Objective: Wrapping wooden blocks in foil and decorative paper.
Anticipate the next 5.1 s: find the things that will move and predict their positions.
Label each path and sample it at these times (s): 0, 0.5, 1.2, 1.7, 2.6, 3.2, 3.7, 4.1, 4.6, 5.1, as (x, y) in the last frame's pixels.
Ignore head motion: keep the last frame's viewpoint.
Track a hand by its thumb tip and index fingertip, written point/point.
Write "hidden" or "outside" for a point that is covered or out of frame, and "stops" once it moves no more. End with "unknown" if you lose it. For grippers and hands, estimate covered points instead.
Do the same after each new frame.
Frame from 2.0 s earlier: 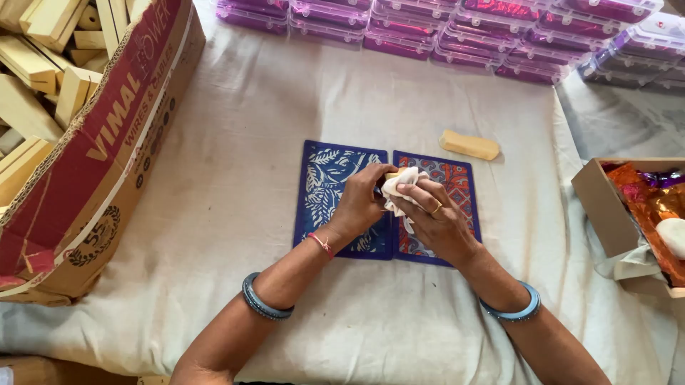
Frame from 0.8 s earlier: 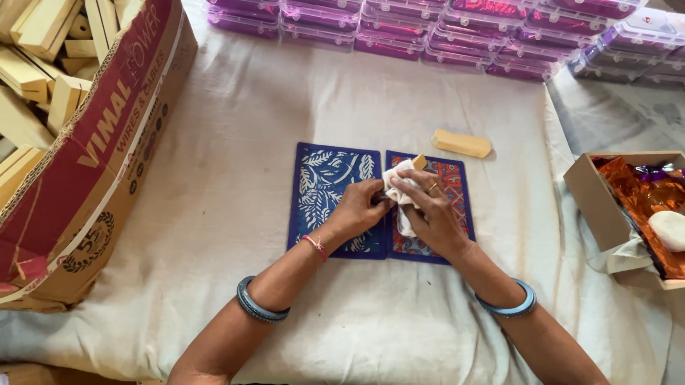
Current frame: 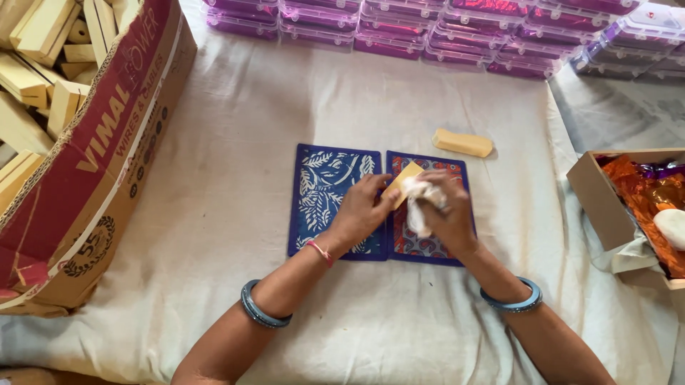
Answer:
white wiping cloth: (421, 201) (408, 196) (400, 194) (421, 188) (400, 196) (442, 194) (413, 202) (399, 211) (426, 210) (441, 200)
left hand: (397, 191)/(389, 176) (396, 212)/(391, 186) (384, 182)/(392, 187) (401, 199)/(395, 174) (385, 206)/(392, 176) (403, 207)/(407, 172) (391, 185)/(404, 176) (391, 181)/(396, 164) (382, 174)/(375, 157) (398, 190)/(390, 171)
right hand: (419, 199)/(420, 182) (408, 206)/(397, 184) (402, 212)/(391, 186) (422, 191)/(419, 170) (402, 212)/(390, 190) (438, 172)/(432, 169) (407, 198)/(410, 171) (381, 225)/(394, 196) (415, 202)/(424, 182) (436, 184)/(440, 180)

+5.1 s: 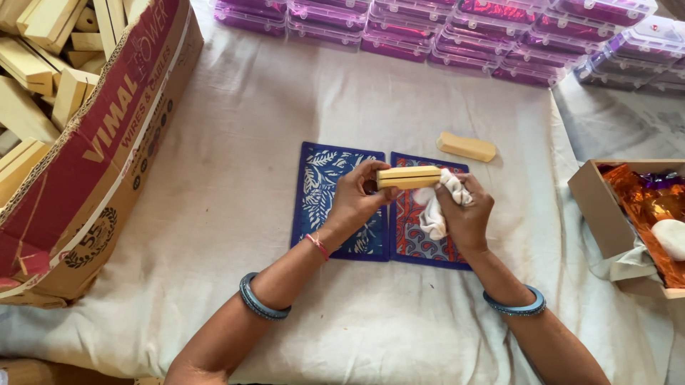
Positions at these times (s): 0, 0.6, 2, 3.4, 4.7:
slotted wooden block: (409, 178) (390, 190) (399, 183) (405, 185) (406, 181)
white wiping cloth: (443, 201) (400, 200) (435, 193) (408, 196) (398, 213)
left hand: (400, 190)/(392, 171) (388, 200)/(387, 182) (399, 199)/(400, 171) (398, 205)/(399, 185) (389, 185)/(401, 176)
right hand: (439, 185)/(443, 181) (396, 213)/(396, 193) (427, 200)/(430, 180) (402, 202)/(401, 184) (404, 228)/(392, 206)

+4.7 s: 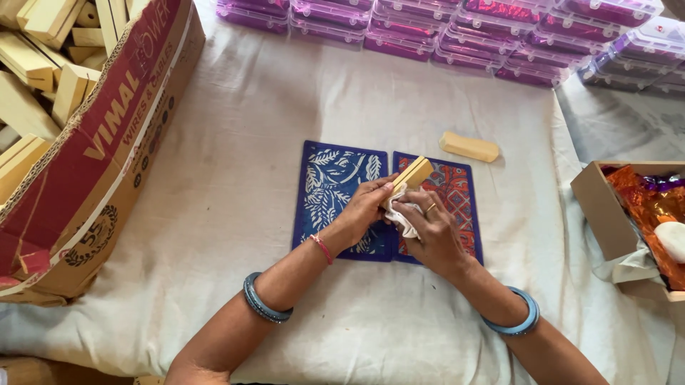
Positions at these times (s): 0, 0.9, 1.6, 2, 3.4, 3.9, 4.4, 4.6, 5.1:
slotted wooden block: (409, 180) (407, 196) (413, 188) (404, 188) (413, 185) (400, 199) (411, 190) stops
white wiping cloth: (401, 212) (424, 192) (444, 184) (417, 197) (456, 184) (411, 200) (465, 189) (454, 200) (445, 180)
left hand: (392, 183)/(404, 175) (407, 216)/(405, 183) (394, 180)/(400, 183) (401, 185)/(405, 186) (408, 201)/(401, 188) (402, 213)/(405, 194) (398, 206)/(401, 172) (398, 198)/(394, 167) (398, 200)/(394, 177)
right hand: (407, 228)/(395, 205) (421, 193)/(423, 180) (441, 180)/(445, 168) (411, 203)/(412, 185) (455, 180)/(460, 168) (415, 216)/(403, 196) (464, 185)/(472, 175) (442, 217)/(441, 180) (447, 192)/(453, 168)

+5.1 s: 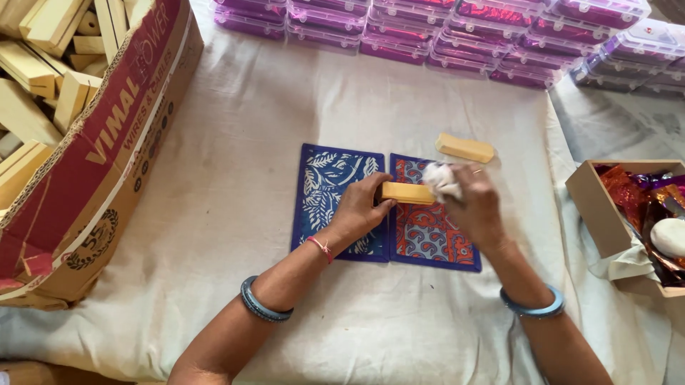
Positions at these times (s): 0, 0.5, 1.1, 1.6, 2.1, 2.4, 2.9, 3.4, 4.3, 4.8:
slotted wooden block: (408, 194) (390, 192) (406, 188) (411, 186) (405, 189) (408, 187) (405, 188) (401, 185) (400, 181) (400, 179)
white wiping cloth: (441, 181) (399, 197) (435, 188) (393, 206) (431, 190) (399, 200) (426, 188) (417, 190) (414, 199) (443, 190)
left hand: (394, 201)/(391, 178) (388, 200)/(386, 187) (390, 198)/(392, 175) (390, 205)/(392, 178) (389, 201)/(392, 179) (384, 201)/(393, 178) (394, 201)/(387, 183) (397, 198)/(384, 185) (392, 205)/(402, 176) (387, 180)/(385, 165)
right hand: (443, 193)/(449, 169) (408, 213)/(392, 186) (436, 195)/(441, 179) (397, 224)/(380, 195) (436, 206)/(430, 178) (400, 219)/(388, 187) (423, 202)/(430, 172) (418, 210)/(417, 179) (410, 224)/(394, 193) (440, 194)/(437, 179)

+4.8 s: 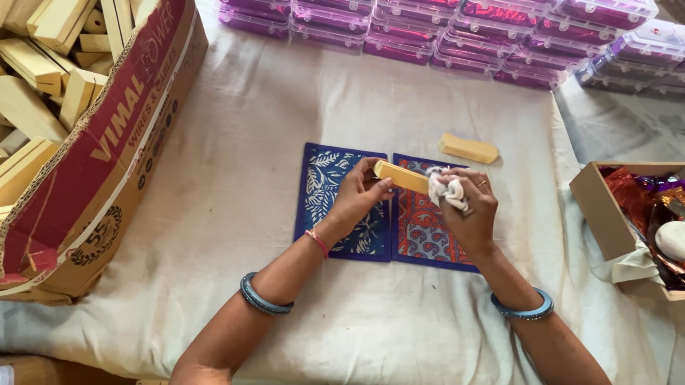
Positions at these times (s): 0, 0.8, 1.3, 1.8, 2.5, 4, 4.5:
slotted wooden block: (404, 178) (410, 186) (409, 195) (401, 192) (400, 189) (403, 191) (456, 122)
white wiping cloth: (446, 189) (455, 189) (449, 185) (417, 190) (424, 188) (481, 198) (484, 203)
left hand: (390, 178)/(388, 163) (394, 178)/(400, 180) (396, 210)/(393, 197) (396, 201)/(397, 179) (390, 209)/(388, 179) (386, 198)/(385, 184) (437, 124)/(441, 114)
right hand: (444, 193)/(441, 178) (441, 186)/(446, 177) (436, 186)/(445, 174) (416, 204)/(408, 180) (408, 204)/(418, 174) (475, 200)/(482, 196) (482, 205)/(487, 198)

